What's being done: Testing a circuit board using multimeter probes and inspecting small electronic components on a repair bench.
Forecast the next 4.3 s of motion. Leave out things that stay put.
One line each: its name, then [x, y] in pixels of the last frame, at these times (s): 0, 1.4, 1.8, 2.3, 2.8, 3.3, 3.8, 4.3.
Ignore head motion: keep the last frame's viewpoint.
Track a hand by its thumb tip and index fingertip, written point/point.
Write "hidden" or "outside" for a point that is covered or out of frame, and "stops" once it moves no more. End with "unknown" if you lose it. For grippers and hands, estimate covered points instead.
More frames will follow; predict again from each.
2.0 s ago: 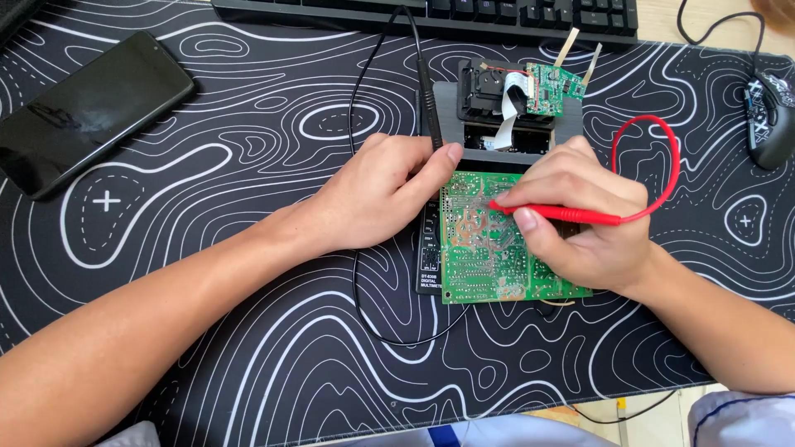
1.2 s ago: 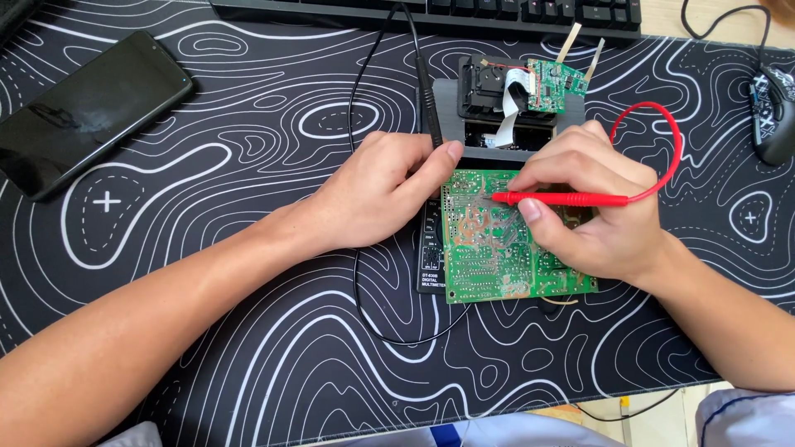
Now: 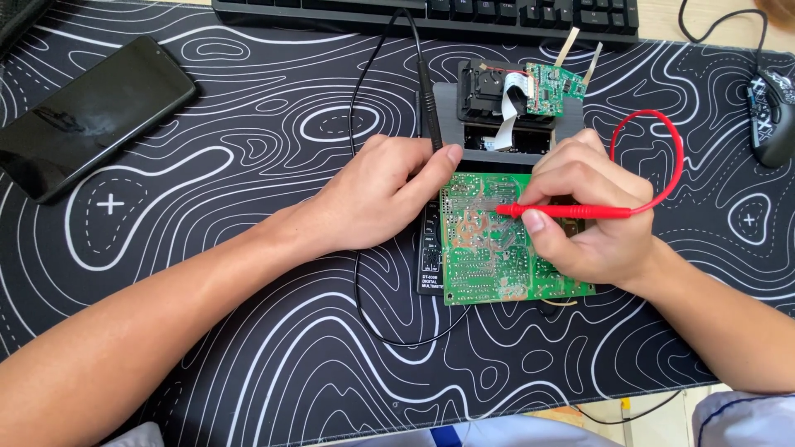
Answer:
right hand: [526, 208]/[528, 202] [530, 202]/[530, 200] [531, 213]/[534, 214] [514, 211]/[515, 204] [516, 212]/[514, 208] [517, 218]/[511, 212] [516, 211]/[510, 208] [525, 194]/[520, 192]

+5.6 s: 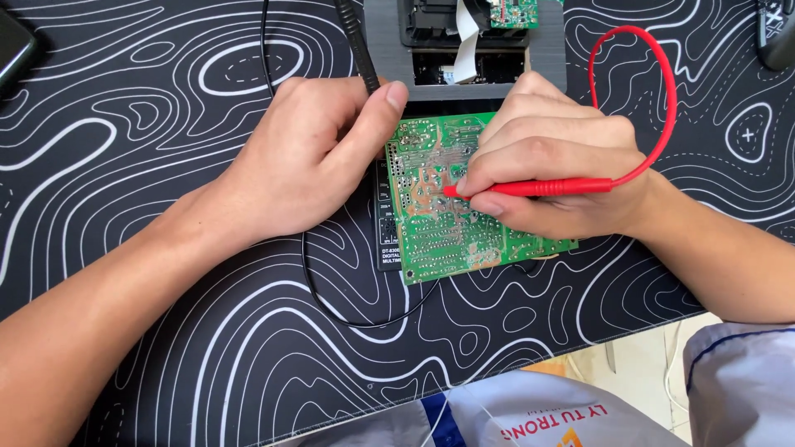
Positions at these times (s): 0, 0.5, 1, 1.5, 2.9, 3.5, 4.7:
red multimeter probe: [534, 187] [534, 186] [532, 191] [527, 193] [517, 166] [519, 170] [663, 125]
black multimeter probe: [360, 52] [363, 51] [363, 52] [362, 47] [356, 32] [356, 36] [346, 8]
large green circuit board: [478, 199] [478, 199] [478, 199] [478, 199] [478, 199] [478, 199] [505, 227]
left hand: [401, 92]/[335, 149] [401, 92]/[336, 150] [403, 92]/[335, 148] [403, 92]/[339, 149] [403, 86]/[335, 144] [402, 88]/[338, 148] [402, 81]/[367, 154]
right hand: [468, 199]/[464, 187] [478, 192]/[468, 182] [473, 200]/[463, 189] [470, 207]/[461, 190] [497, 167]/[460, 154] [493, 171]/[459, 157] [660, 94]/[608, 105]

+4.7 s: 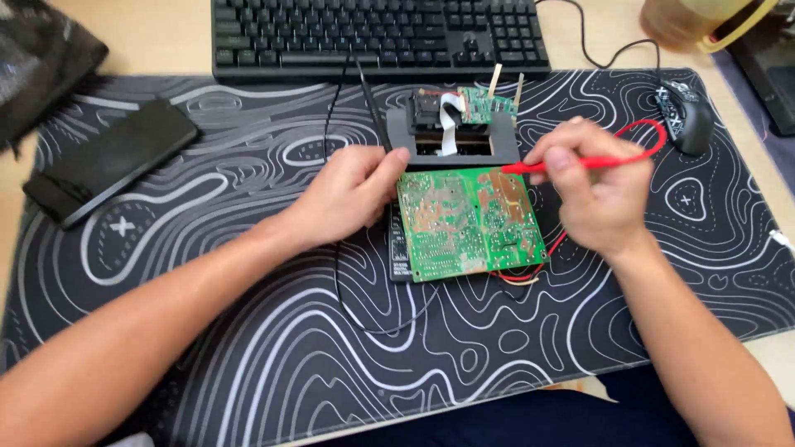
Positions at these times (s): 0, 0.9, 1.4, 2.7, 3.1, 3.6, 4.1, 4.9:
red multimeter probe: [565, 165] [488, 196] [496, 200] [502, 175] stops
black multimeter probe: [375, 114] [371, 159] [353, 180] [340, 151] [335, 146] stops
large green circuit board: [471, 223] [465, 204] [467, 208] [452, 172] [454, 164] [452, 162] [447, 164] [447, 166]
left hand: [407, 152]/[384, 199] [405, 172]/[375, 216] [394, 188]/[389, 229] [378, 156]/[347, 202] [373, 145]/[354, 213] [372, 146]/[363, 207] [371, 150]/[358, 211] [370, 151]/[358, 213]
right hand: [553, 145]/[534, 159] [468, 212]/[459, 212] [466, 210]/[468, 209] [471, 180]/[462, 170] [469, 189]/[470, 173] [471, 184]/[472, 169] stops

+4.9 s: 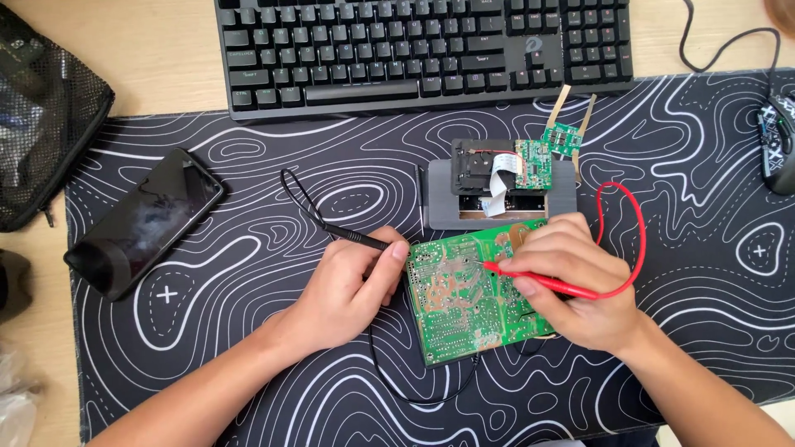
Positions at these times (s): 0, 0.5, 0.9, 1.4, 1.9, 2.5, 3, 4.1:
red multimeter probe: [542, 281] [539, 285] [543, 272] [548, 271] [554, 274] [563, 271] [547, 274] [542, 273]
right hand: [515, 283]/[506, 267] [511, 287]/[503, 273] [517, 274]/[512, 258] [521, 272]/[514, 261] [527, 274]/[522, 266] [531, 272]/[528, 262] [519, 279]/[512, 262] [516, 276]/[509, 256]

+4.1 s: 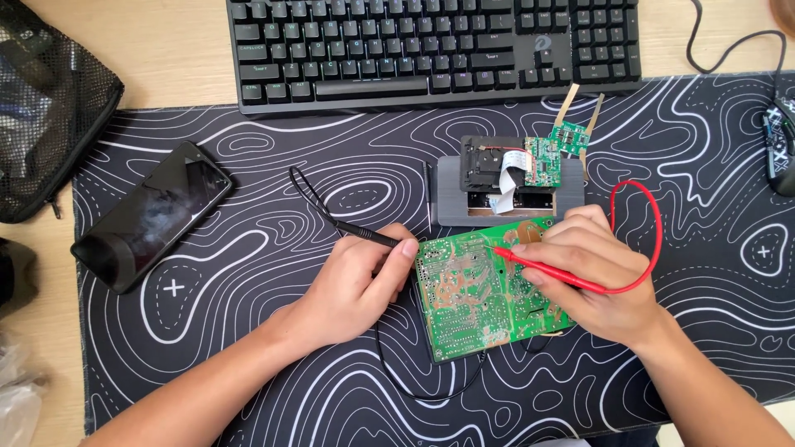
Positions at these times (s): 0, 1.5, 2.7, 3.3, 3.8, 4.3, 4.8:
red multimeter probe: [551, 271] [559, 282] [517, 291] [518, 275] [517, 291] [527, 298] [550, 297]
black multimeter probe: [371, 235] [370, 235] [377, 202] stops
left hand: [410, 243]/[392, 299] [410, 244]/[394, 296] [426, 210]/[395, 270] [423, 215]/[385, 262] [425, 214]/[386, 264] [424, 217]/[385, 259] [424, 216]/[386, 265]
right hand: [525, 274]/[518, 254] [530, 279]/[525, 270] [483, 282]/[481, 270] [488, 275]/[489, 260] [491, 287]/[482, 276] [500, 297]/[494, 289] [522, 296]/[518, 295]

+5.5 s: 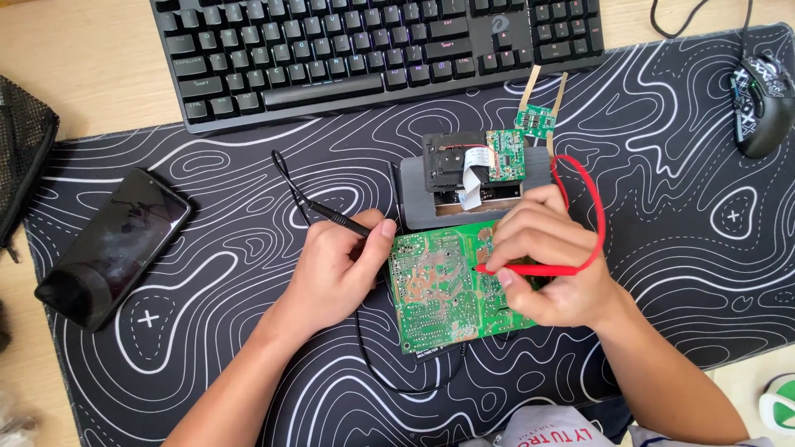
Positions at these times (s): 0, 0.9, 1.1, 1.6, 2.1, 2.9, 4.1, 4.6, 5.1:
red multimeter probe: [529, 269] [521, 282] [519, 287] [502, 296] [484, 301] [492, 283] [504, 289] stops
left hand: [388, 225]/[352, 268] [383, 222]/[380, 265] stops
right hand: [497, 266]/[491, 271] [488, 274]/[480, 281] [487, 280]/[477, 289] [473, 290]/[464, 295] [460, 294]/[452, 296] [468, 279]/[460, 276] [476, 280]/[469, 283] stops

